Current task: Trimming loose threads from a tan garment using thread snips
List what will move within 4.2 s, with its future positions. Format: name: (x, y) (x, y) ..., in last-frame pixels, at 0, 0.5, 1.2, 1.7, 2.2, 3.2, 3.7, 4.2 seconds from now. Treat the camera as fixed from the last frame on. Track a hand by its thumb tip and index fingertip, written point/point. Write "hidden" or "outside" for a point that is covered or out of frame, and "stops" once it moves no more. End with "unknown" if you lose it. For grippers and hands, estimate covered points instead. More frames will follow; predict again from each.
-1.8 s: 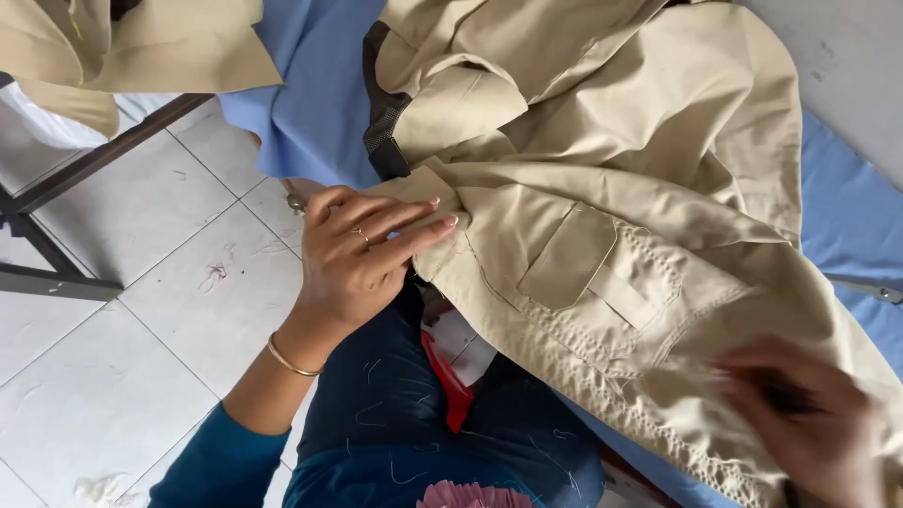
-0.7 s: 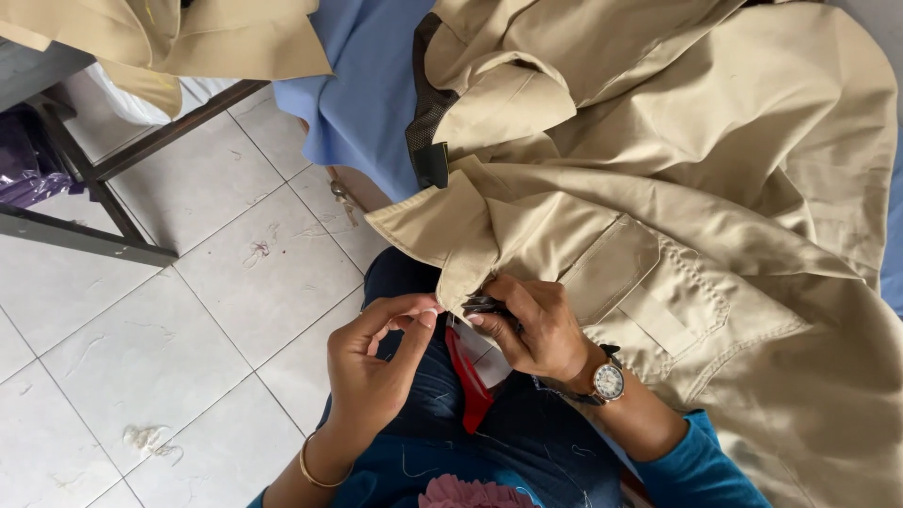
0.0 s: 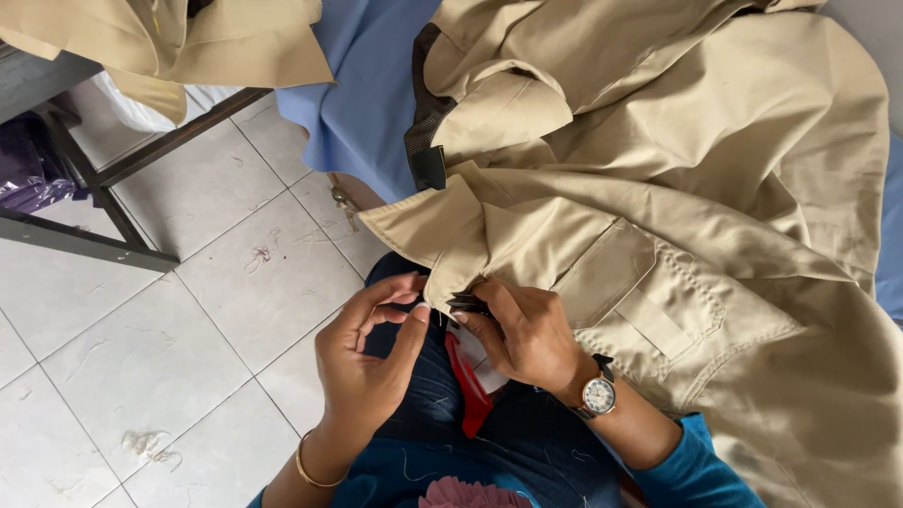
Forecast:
tan shirt: (674, 229) (658, 229) (655, 229) (654, 228) (650, 230) (655, 228) (664, 229) (671, 231)
black thread snips with lanyard: (473, 303) (469, 300) (464, 306) (468, 305) (448, 309) (461, 300) (462, 296) (468, 292)
left hand: (421, 308)/(417, 291) (431, 311)/(422, 284) (426, 312)/(426, 290) (423, 314)/(422, 291) (417, 319)/(413, 306) (432, 317)/(425, 282) (434, 295)/(431, 290) (418, 270)/(429, 244)
right hand: (460, 315)/(475, 296) (456, 313)/(472, 294) (449, 323)/(464, 303) (449, 316)/(463, 302) (440, 315)/(461, 303) (455, 315)/(472, 299) (457, 302)/(477, 287) (462, 297)/(479, 284)

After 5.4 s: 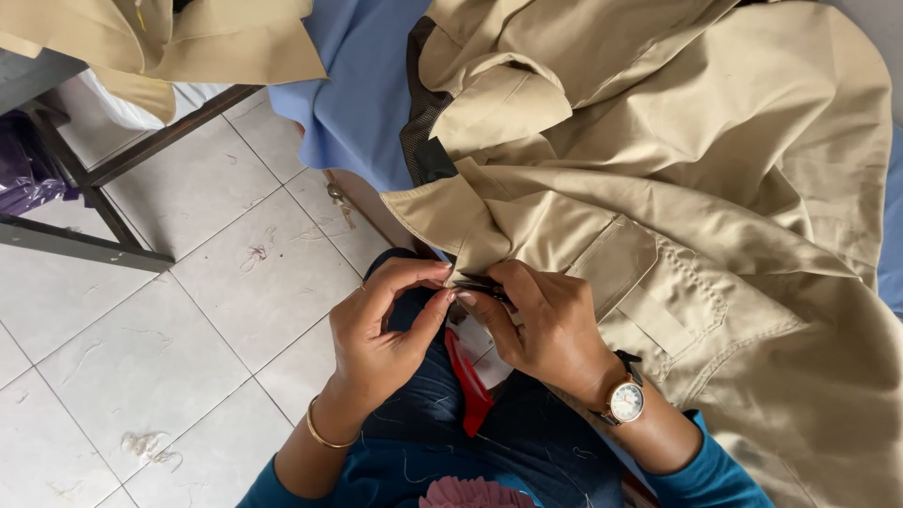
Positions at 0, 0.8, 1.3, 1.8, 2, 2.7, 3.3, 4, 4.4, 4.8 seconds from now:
tan shirt: (674, 226) (676, 227) (680, 228) (694, 234) stops
black thread snips with lanyard: (483, 288) (488, 285) (495, 280) (501, 290) (499, 293) (499, 301) (500, 300) (511, 282) stops
left hand: (456, 287)/(446, 265) (461, 294)/(447, 267) (470, 294)/(457, 275) (468, 286)/(464, 273) (483, 294)/(472, 280) (483, 302)/(477, 301) (485, 303)/(477, 303) (476, 302)/(471, 281) stops
right hand: (465, 290)/(487, 282) (469, 289)/(488, 281) (487, 286)/(503, 276) (490, 299)/(506, 284) (494, 302)/(510, 287) (496, 308)/(533, 317) (504, 306)/(530, 308) (496, 298)/(508, 278) stops

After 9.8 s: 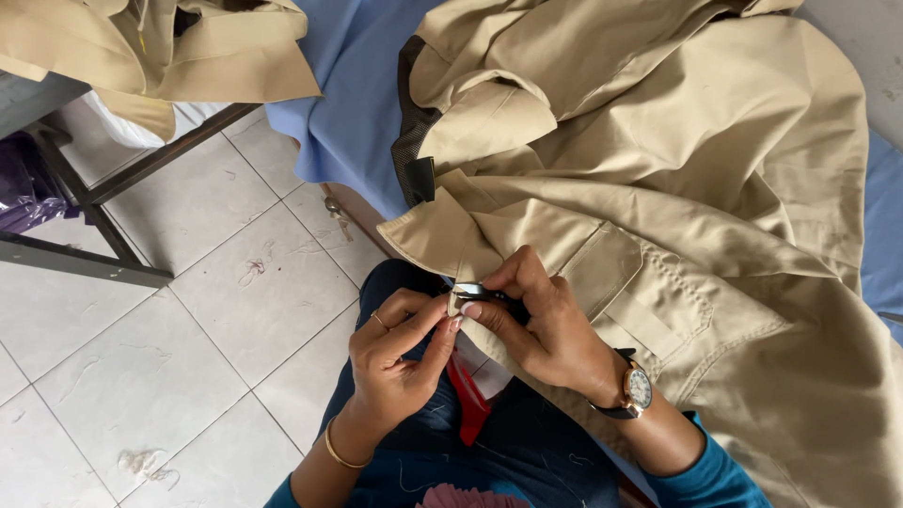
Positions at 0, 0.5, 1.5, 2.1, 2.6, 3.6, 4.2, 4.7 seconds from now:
black thread snips with lanyard: (488, 295) (488, 300) (491, 311) (497, 302) (504, 285) (491, 286) (490, 285) (477, 317)
left hand: (454, 319)/(455, 296) (458, 322)/(455, 297) (463, 329)/(461, 309) (463, 326)/(464, 308) (449, 327)/(450, 310) (418, 339)/(422, 333) (408, 340)/(416, 335) (423, 324)/(439, 311)
right hand: (472, 308)/(492, 291) (474, 312)/(494, 293) (478, 325)/(498, 300) (479, 319)/(498, 298) (484, 300)/(506, 277) (476, 301)/(497, 275) (475, 302)/(497, 274) (460, 338)/(477, 302)

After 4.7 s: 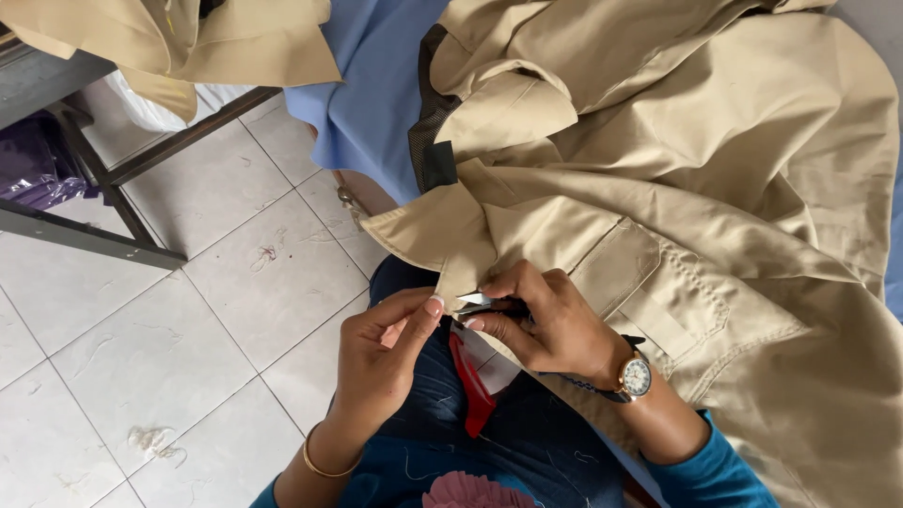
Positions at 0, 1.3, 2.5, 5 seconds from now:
tan shirt: (677, 230) (675, 229) (683, 233) (660, 221)
black thread snips with lanyard: (492, 305) (518, 293) (555, 277) hidden
left hand: (439, 309)/(455, 297) (425, 313)/(451, 302) (473, 303)/(467, 324) (400, 199)/(408, 158)
right hand: (475, 325)/(493, 290) (498, 312)/(514, 287) (517, 285)/(511, 283) outside

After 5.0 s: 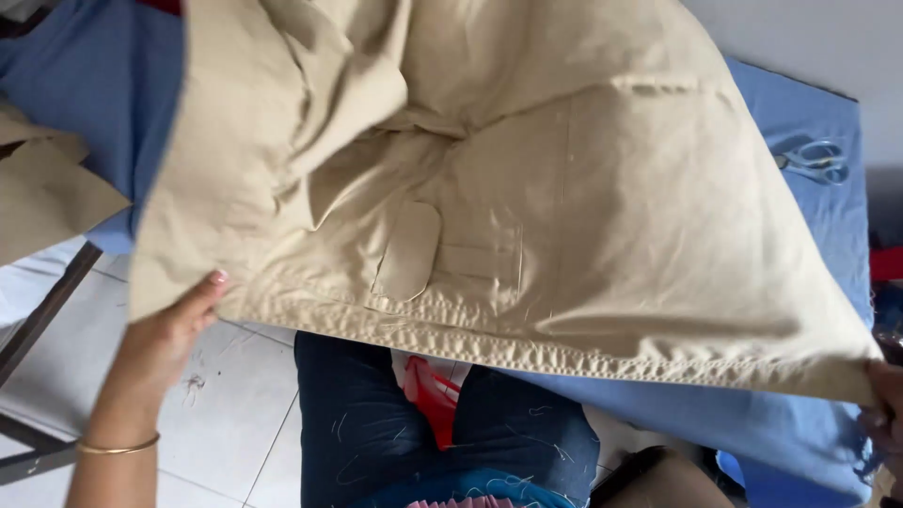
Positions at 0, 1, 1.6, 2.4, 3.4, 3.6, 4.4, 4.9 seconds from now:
tan shirt: (473, 190) (488, 184) (509, 176) (499, 161) (501, 168) (502, 168) (499, 166) (491, 175)
black thread snips with lanyard: hidden (657, 275) (581, 164) (531, 203) (531, 203) (541, 173) (544, 168) (543, 160)
left hand: (214, 293)/(203, 252) (112, 217)/(101, 237) (472, 198)/(480, 181) (472, 186)/(435, 102) (453, 147)/(455, 147) (459, 152)/(461, 158) (489, 201)/(486, 199) (500, 226)/(493, 224)
right hand: (862, 362)/(855, 392) (645, 277)/(642, 228) (560, 174)/(549, 141) (511, 211)/(501, 192) (507, 210)/(501, 193) (507, 187)/(500, 162) (507, 168)/(516, 142) (513, 159)/(516, 170)

